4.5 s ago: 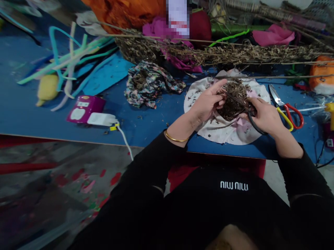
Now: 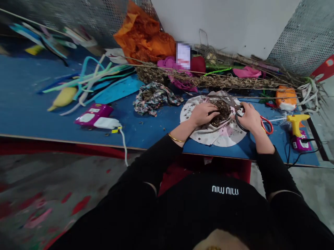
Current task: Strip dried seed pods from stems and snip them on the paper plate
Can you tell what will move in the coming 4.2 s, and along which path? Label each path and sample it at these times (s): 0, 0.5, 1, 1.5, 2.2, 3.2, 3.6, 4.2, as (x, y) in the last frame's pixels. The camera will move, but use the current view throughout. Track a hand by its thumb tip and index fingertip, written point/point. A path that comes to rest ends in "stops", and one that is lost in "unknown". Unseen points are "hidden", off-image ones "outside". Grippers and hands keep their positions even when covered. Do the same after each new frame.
black-handled scissors: (236, 111) (231, 116) stops
long bare tan stem: (197, 73) (197, 73) (197, 73) (197, 72) (183, 39) (156, 64) (183, 78) outside
left hand: (219, 112)/(219, 112) (215, 107)/(215, 110) (212, 104)/(213, 107) (203, 73)/(203, 75) (206, 51)/(199, 50) (200, 73)/(200, 77) (211, 70)/(214, 73) unknown
right hand: (232, 114)/(239, 103) (233, 121)/(234, 111) (239, 114)/(239, 111) (235, 116)/(234, 113) (235, 117)/(234, 113) (231, 99)/(230, 85) (237, 82)/(240, 73) outside/(265, 10)

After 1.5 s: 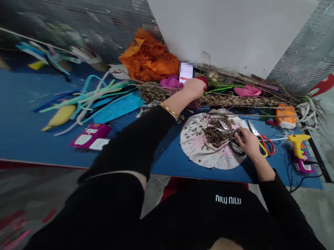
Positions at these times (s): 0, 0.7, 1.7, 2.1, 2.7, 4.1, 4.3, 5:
long bare tan stem: (199, 90) (187, 64) (163, 100) (190, 117) (284, 60) (287, 71) (277, 82) hidden
left hand: (205, 91)/(205, 92) (209, 73)/(202, 71) (205, 106)/(204, 106) (218, 113)/(220, 110) (299, 71)/(275, 94) (231, 92)/(230, 91) (227, 100)/(226, 98) (213, 95)/(213, 92)
right hand: (236, 135)/(236, 130) (236, 135)/(235, 131) (234, 125)/(234, 112) (241, 114)/(244, 104) (300, 66)/(271, 62) (293, 72)/(295, 74) (287, 80)/(287, 82) (270, 114)/(268, 116)

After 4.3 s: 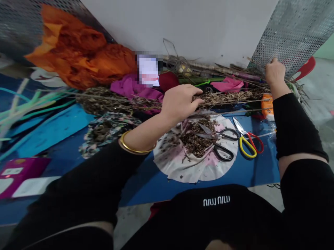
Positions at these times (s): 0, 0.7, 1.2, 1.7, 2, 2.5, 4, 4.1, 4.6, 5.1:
thin grey-brown stem: (250, 110) (252, 110) (271, 122) (249, 141) (243, 141) (253, 128) (142, 128) (166, 130) (218, 86) (251, 71)
left hand: (204, 99)/(203, 96) (184, 95)/(184, 92) (213, 121)/(214, 107) (156, 118)/(164, 132) (178, 117)/(181, 129) (193, 131)/(199, 132) (110, 51)/(153, 82) (111, 58)/(143, 76) (185, 49)/(201, 68) (198, 97)/(197, 102)
right hand: (271, 66)/(272, 68) (257, 107)/(255, 108) (274, 94)/(263, 93) (269, 103)/(263, 99) (267, 112)/(261, 107) (272, 113)/(269, 104) (198, 130)/(203, 130) (190, 134)/(196, 131) (239, 99)/(235, 97) (267, 71)/(270, 66)

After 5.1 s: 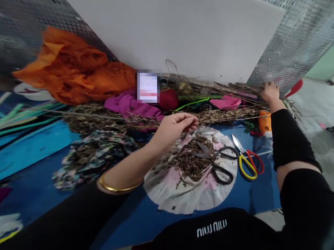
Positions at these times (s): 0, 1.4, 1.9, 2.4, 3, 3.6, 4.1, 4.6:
dried stem with seed pods: hidden (239, 112) (242, 117) (259, 124) (267, 125) (251, 134) (242, 143) (243, 156)
left hand: (198, 118)/(197, 121) (182, 130)/(188, 125) (180, 122)/(186, 119) (190, 130)/(196, 127) (206, 135)/(207, 139) (180, 155)/(180, 164) (177, 156)/(175, 167) (154, 146)/(153, 159)
right hand: (262, 90)/(264, 86) (241, 118)/(241, 115) (255, 114)/(250, 115) (277, 118)/(269, 118) (294, 122)/(284, 120) (261, 127)/(254, 120) (233, 141)/(226, 135) (238, 152)/(231, 146)

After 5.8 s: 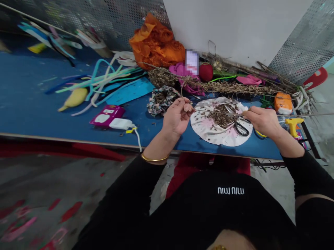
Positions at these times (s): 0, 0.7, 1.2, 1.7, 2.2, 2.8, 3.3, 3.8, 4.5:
dried stem with seed pods: (250, 115) (250, 116) (248, 120) (252, 114) (273, 117) (277, 108) (259, 101) (240, 25) (240, 72)
left hand: (187, 95)/(187, 102) (188, 103)/(186, 113) (190, 109)/(186, 114) (190, 113)/(191, 117) (222, 120)/(223, 123) (210, 114)/(207, 116) (206, 112)/(202, 117) (226, 79)/(222, 92) unknown
right hand: (246, 115)/(242, 116) (252, 117)/(249, 117) (254, 118)/(249, 119) (260, 115)/(254, 115) (242, 119)/(239, 119) (234, 115)/(232, 116) (244, 104)/(243, 103) (251, 41)/(243, 59) (254, 76)/(250, 79)

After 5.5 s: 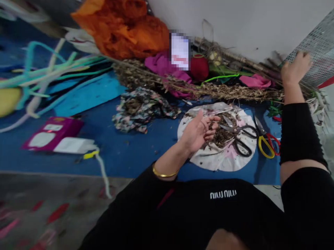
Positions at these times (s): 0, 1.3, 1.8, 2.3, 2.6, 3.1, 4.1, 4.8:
black-handled scissors: (237, 135) (237, 135) (237, 135) hidden hidden hidden (235, 131) (242, 129)
left hand: (208, 104)/(219, 122) (218, 123)/(230, 117) (222, 126)/(226, 124) (225, 130)/(231, 121) (225, 127)/(227, 123) (224, 123)/(225, 123) (219, 117)/(218, 123) (218, 118)/(219, 124)
right hand: (287, 65)/(293, 58) (223, 128)/(221, 128) (224, 130)/(225, 134) (225, 125)/(227, 126) (224, 124)/(225, 125) (227, 122)/(227, 123) (233, 132)/(232, 123) (245, 137)/(244, 122)

